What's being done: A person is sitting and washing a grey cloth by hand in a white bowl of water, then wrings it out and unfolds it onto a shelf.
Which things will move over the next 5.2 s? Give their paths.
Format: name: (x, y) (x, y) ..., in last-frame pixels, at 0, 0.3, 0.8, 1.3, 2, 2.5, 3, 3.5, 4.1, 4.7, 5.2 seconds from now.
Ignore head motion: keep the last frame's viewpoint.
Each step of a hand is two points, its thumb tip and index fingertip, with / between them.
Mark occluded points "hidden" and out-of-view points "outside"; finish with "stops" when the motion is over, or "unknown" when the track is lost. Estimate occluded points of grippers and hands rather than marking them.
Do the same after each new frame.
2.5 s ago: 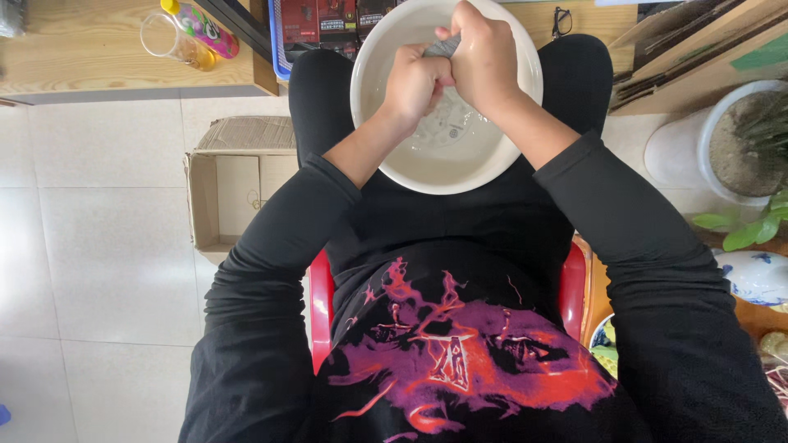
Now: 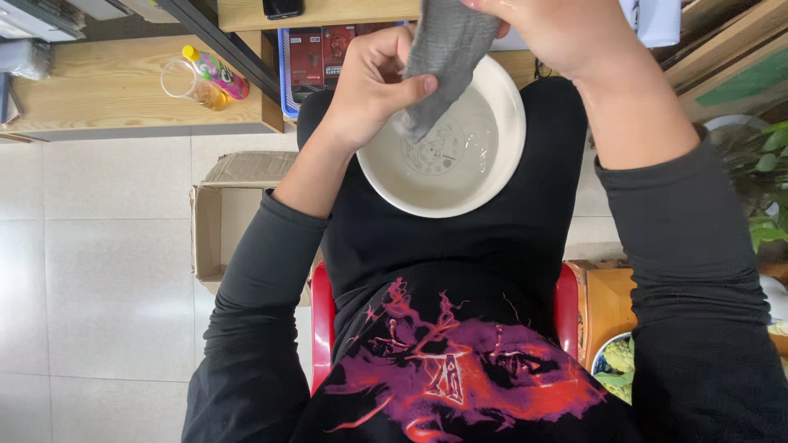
grey cloth: (441, 62) (419, 67) (403, 50) (429, 37) (443, 56) (418, 58) (409, 87) (417, 55) (466, 102) (448, 110) (384, 137)
left hand: (438, 83)/(406, 86) (376, 73)/(403, 47) (375, 35)/(394, 13) (392, 10)/(369, 0) (454, 60)/(447, 49) (345, 63)/(343, 46) (478, 94)/(492, 74) (436, 111)/(464, 60) (405, 138)/(449, 69) (455, 155)/(444, 149) (350, 86)/(335, 8)
right hand: outside/(478, 9) (471, 5)/(446, 4) (459, 17)/(455, 19) outside (434, 16)/(459, 5) outside (424, 24)/outside (409, 148)/(415, 117) (428, 129)/(441, 119) (405, 144)/(408, 121) (383, 151)/(375, 119)

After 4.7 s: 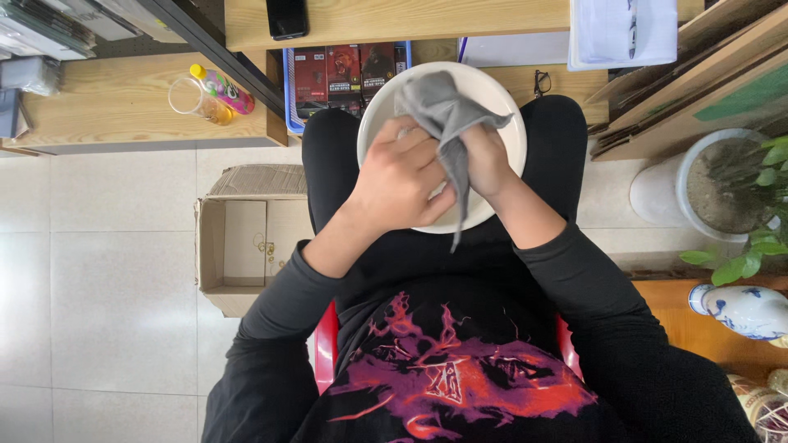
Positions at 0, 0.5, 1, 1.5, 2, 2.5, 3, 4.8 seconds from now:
grey cloth: (451, 129) (388, 156) (373, 157) (292, 182) (308, 150) (375, 92) (420, 117) (444, 126)
white bowl: (442, 148) (442, 148) (442, 148) (442, 151) (452, 120) (631, 116) (638, 186) (600, 182)
left hand: (457, 174)/(447, 168) (356, 109)/(341, 34) (348, 154)/(350, 145) (258, 158)/(268, 152) (276, 126)/(284, 124) (342, 68)/(350, 58) (406, 93)/(408, 97) (470, 169)/(464, 156)
right hand: (409, 161)/(411, 139) (387, 168)/(379, 137) (407, 107)/(405, 101) (474, 98)/(486, 97) (519, 91)/(556, 85) (727, 123)/(748, 121) (656, 238)/(668, 243) (424, 46)/(434, 64)

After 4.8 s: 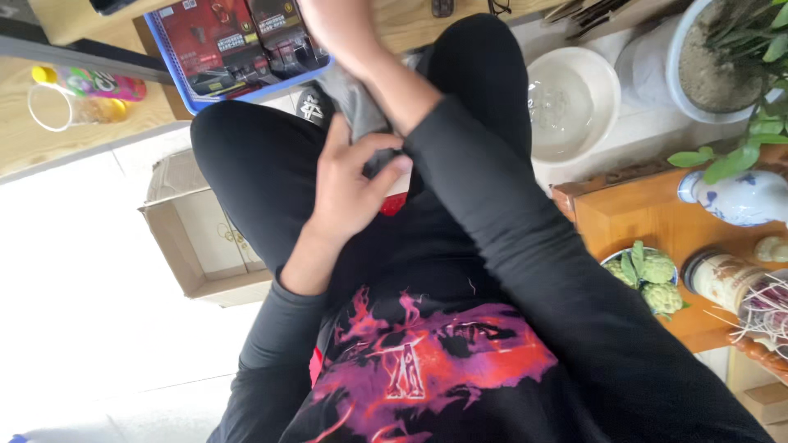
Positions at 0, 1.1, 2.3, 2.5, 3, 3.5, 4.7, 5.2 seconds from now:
grey cloth: (358, 108) hidden (324, 5) (306, 8) (314, 29) outside outside outside
left hand: (402, 165)/(392, 149) (367, 80)/(354, 78) (270, 4)/outside (294, 18)/outside (305, 41)/outside (241, 27)/(227, 16) outside outside
right hand: outside/(324, 16) (310, 179)/(265, 177) outside outside (323, 22)/(322, 8) outside outside outside

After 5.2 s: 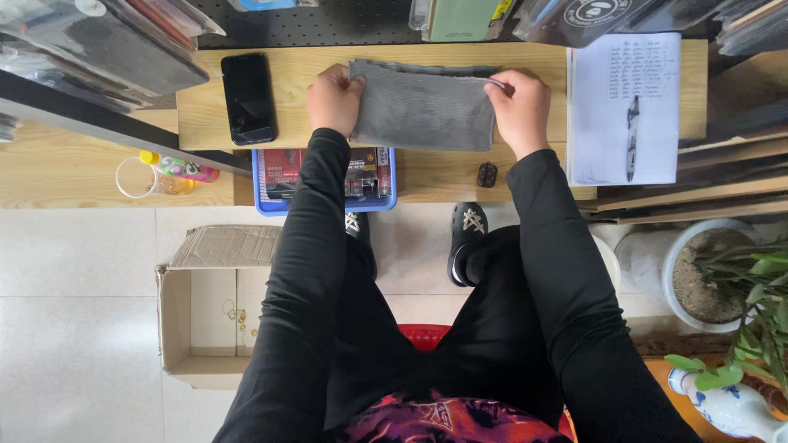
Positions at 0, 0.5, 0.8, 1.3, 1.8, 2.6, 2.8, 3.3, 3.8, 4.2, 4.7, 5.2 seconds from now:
grey cloth: (422, 107) (425, 108) (426, 103) (422, 137) (415, 116) (415, 127) (414, 122) (429, 117) (424, 125) (426, 132) stops
left hand: (361, 83)/(356, 95) (359, 88)/(365, 80) (363, 85)/(359, 79) (351, 118)/(338, 112) (340, 114)/(325, 105) (349, 131)/(325, 76) (347, 128)/(320, 77) (344, 116)/(319, 81) (343, 119)/(318, 92) (347, 124)/(328, 106) (346, 134)/(326, 118) (343, 140)/(332, 121)
right hand: (489, 90)/(488, 85) (485, 90)/(482, 88) (496, 92)/(497, 84) (497, 127)/(511, 119) (502, 117)/(515, 110) (505, 130)/(500, 106) (506, 119)/(504, 111) (517, 104)/(520, 96) (517, 108)/(519, 101) (523, 110)/(528, 110) (521, 122)/(527, 117) (516, 127)/(524, 125)

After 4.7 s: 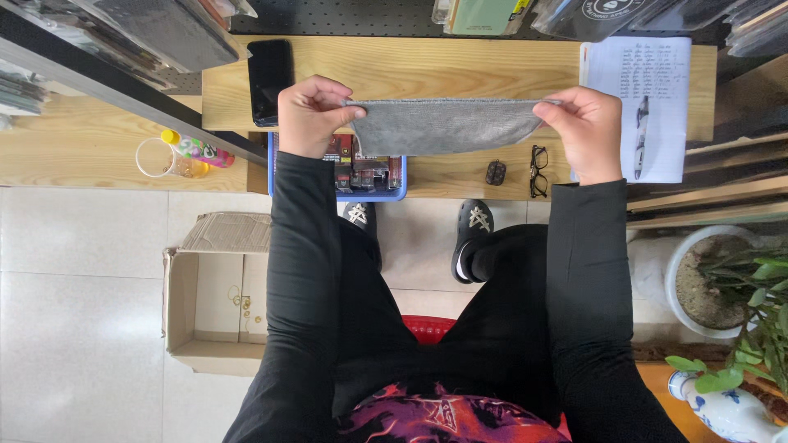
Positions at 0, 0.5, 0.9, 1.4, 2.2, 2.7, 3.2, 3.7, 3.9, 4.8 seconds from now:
grey cloth: (446, 126) (447, 124) (438, 124) (434, 96) (438, 91) (438, 91) (438, 91) (438, 97) (436, 101) (437, 92)
left hand: (368, 118)/(350, 100) (363, 124)/(354, 105) (367, 102)/(364, 88) (374, 62)/(371, 47) (429, 109)/(399, 62) (427, 97)/(415, 58) (420, 103)/(397, 56) (376, 146)/(387, 117) (374, 143)/(380, 128) (376, 56)/(373, 64)
right hand: (536, 113)/(542, 109) (531, 118)/(539, 117) (512, 102)/(513, 104) (497, 57)/(501, 56) (440, 105)/(452, 68) (427, 103)/(426, 73) (466, 104)/(480, 66) (491, 144)/(489, 115) (498, 145)/(495, 134) (510, 56)/(522, 82)

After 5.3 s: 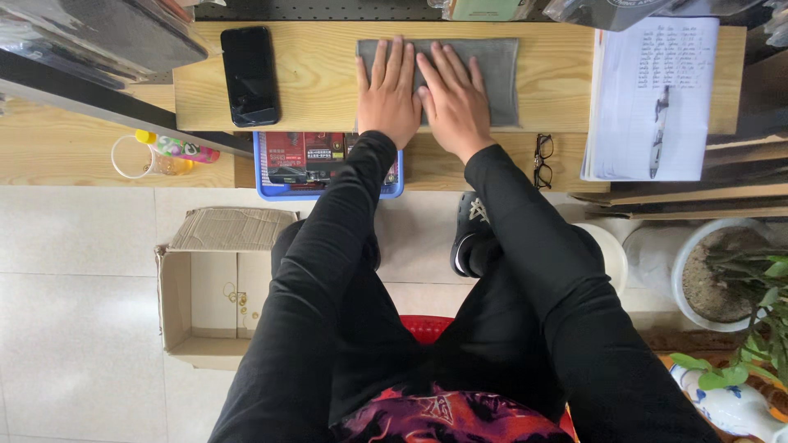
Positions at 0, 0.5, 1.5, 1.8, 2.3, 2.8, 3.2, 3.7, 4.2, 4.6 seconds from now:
grey cloth: (437, 82) (437, 82) (446, 135) (444, 115) (442, 133) (430, 130) (435, 127) (436, 116) (430, 149) (428, 133)
left hand: (424, 92)/(412, 47) (423, 95)/(385, 40) (373, 145)/(375, 137) (349, 91)/(346, 94) (389, 116)/(384, 117) (438, 140)/(428, 132) (441, 144)/(435, 130) (438, 147)/(434, 125) (421, 144)/(421, 141) (391, 126)/(386, 126)
right hand: (421, 92)/(421, 59) (465, 89)/(482, 46) (528, 140)/(522, 142) (542, 103)/(540, 99) (501, 114)/(503, 123) (443, 144)/(441, 132) (448, 141)/(442, 131) (448, 149)/(437, 130) (457, 159)/(459, 137) (466, 146)/(464, 139)

